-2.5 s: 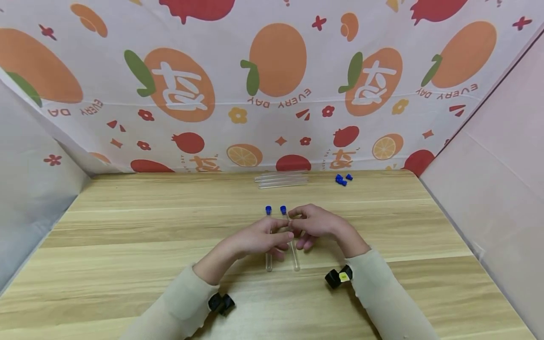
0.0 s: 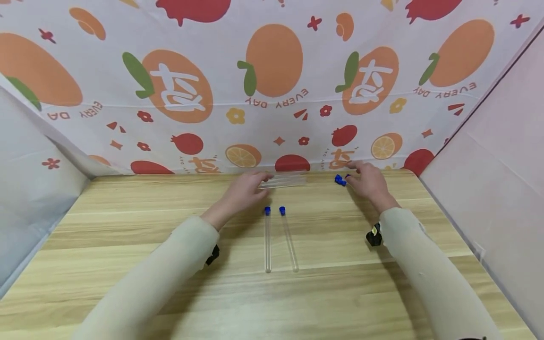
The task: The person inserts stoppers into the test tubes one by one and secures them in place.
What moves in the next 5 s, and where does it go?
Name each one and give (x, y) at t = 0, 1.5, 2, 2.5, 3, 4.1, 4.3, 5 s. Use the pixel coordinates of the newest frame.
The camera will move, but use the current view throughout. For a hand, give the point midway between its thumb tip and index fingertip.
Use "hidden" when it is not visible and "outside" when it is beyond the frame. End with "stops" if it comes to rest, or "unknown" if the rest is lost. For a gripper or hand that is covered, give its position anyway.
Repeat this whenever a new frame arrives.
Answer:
clear test tube: (283, 185) (284, 189) (284, 189) (280, 185) (284, 192) (294, 209) stops
blue stopper: hidden (352, 179) (354, 179) (348, 174) hidden (320, 176) (318, 177) (312, 178)
left hand: (257, 184) (264, 190) (260, 188) (258, 190) (264, 201) (275, 219) stops
right hand: (334, 171) (337, 180) (338, 180) (332, 175) (321, 170) (307, 171) (306, 173) (301, 175)

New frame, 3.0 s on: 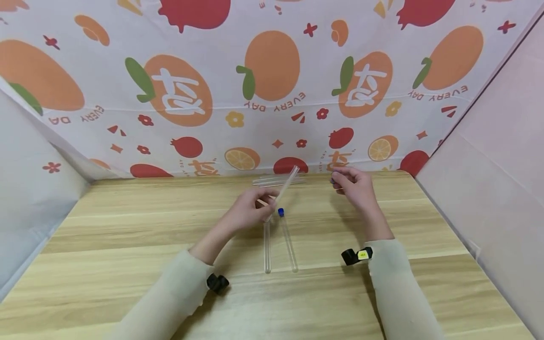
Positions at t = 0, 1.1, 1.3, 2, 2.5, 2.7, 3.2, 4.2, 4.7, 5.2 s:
clear test tube: (282, 193) (292, 209) (294, 210) (293, 211) (289, 210) (289, 210) (288, 212) (286, 211) stops
blue stopper: hidden (317, 177) (315, 178) (310, 179) (307, 181) (307, 181) (305, 184) stops
left hand: (263, 202) (274, 220) (275, 222) (277, 220) (276, 216) (276, 216) (276, 217) (274, 217) (272, 217) (270, 214)
right hand: (319, 171) (305, 172) (304, 174) (299, 176) (296, 177) (295, 177) (295, 180) (294, 182) stops

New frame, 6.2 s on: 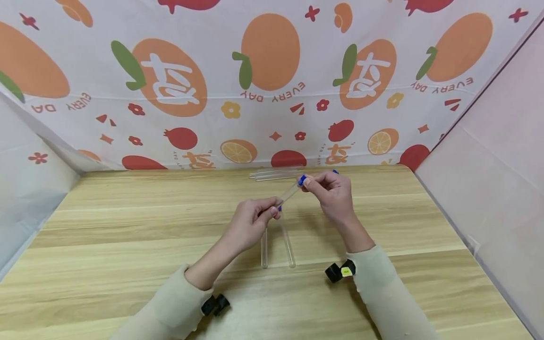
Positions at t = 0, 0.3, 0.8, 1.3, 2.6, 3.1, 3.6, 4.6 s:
clear test tube: (280, 201) (281, 195) (283, 192) (281, 193) (288, 213) (297, 224) (302, 233) (302, 235)
blue stopper: (302, 180) (304, 174) (307, 172) (305, 177) (284, 177) (286, 190) (287, 202) (286, 205)
left hand: (267, 206) (267, 198) (268, 197) (266, 198) (271, 205) (276, 215) (281, 226) (281, 227)
right hand: (292, 183) (293, 177) (296, 169) (294, 176) (275, 192) (280, 203) (281, 213) (281, 216)

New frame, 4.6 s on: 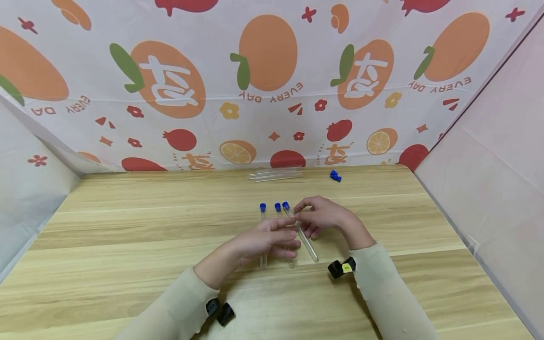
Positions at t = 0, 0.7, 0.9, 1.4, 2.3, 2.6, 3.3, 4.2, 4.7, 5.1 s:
left hand: (281, 227) (281, 226) (281, 225) (275, 216) (240, 176) (243, 173) (252, 178) (253, 182) (257, 185) (258, 185)
right hand: (280, 216) (280, 215) (280, 215) (284, 211) (321, 177) (328, 169) (317, 172) (317, 177) (315, 174) (313, 169)

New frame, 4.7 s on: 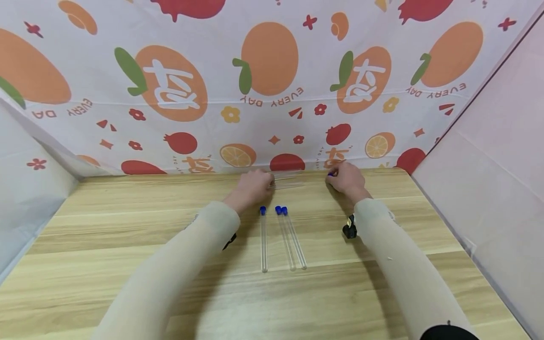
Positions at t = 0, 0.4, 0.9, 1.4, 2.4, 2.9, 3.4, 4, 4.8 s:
clear test tube: (280, 187) (281, 188) (282, 179) (272, 180) (285, 196) (292, 203) (294, 205) (291, 209) (287, 205)
blue stopper: (331, 175) (328, 171) (327, 166) (332, 159) (317, 169) (315, 169) (313, 171) (308, 173) (304, 172)
blue stopper: hidden (333, 188) (299, 209) stops
left hand: (257, 187) (258, 187) (261, 185) (257, 187) (267, 207) (273, 214) (276, 217) (278, 217) (275, 213)
right hand: (314, 177) (313, 171) (311, 167) (317, 157) (304, 164) (303, 164) (301, 167) (296, 170) (292, 171)

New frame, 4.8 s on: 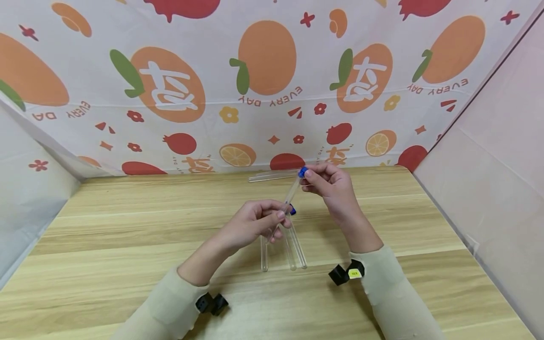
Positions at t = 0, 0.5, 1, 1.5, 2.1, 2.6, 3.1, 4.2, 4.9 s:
blue stopper: (303, 172) (304, 174) (302, 174) (302, 175) (301, 178) (300, 180) (301, 185) (302, 180) (299, 177)
left hand: (275, 214) (274, 215) (273, 214) (273, 212) (268, 211) (265, 210) (264, 214) (268, 206) (267, 204)
right hand: (291, 171) (292, 174) (292, 175) (291, 176) (290, 177) (289, 180) (290, 187) (291, 178) (289, 176)

